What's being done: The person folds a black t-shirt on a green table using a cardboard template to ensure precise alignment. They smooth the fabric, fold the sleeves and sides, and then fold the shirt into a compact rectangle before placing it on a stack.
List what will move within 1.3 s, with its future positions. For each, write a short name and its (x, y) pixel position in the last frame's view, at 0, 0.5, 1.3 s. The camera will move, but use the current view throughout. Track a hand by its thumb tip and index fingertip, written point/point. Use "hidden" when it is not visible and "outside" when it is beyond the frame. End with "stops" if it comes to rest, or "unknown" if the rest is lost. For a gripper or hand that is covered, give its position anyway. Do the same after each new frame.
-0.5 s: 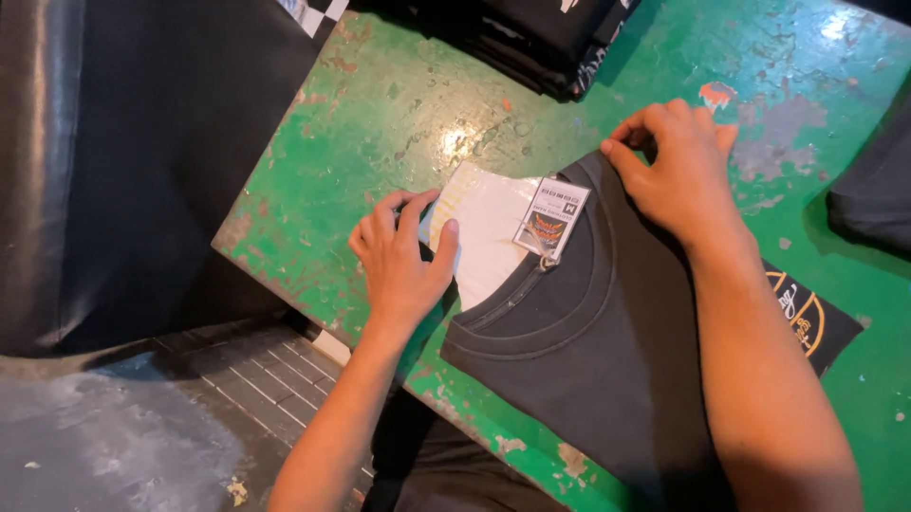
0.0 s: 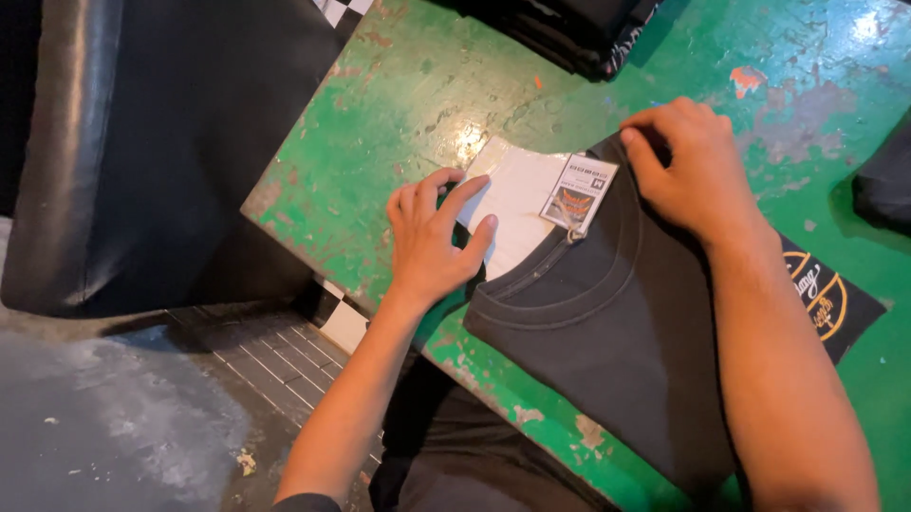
left hand: (491, 219)/(485, 181) (465, 229)/(463, 250) (459, 182)/(449, 163)
right hand: (629, 139)/(624, 136) (636, 130)/(633, 130) (819, 272)/(826, 259)

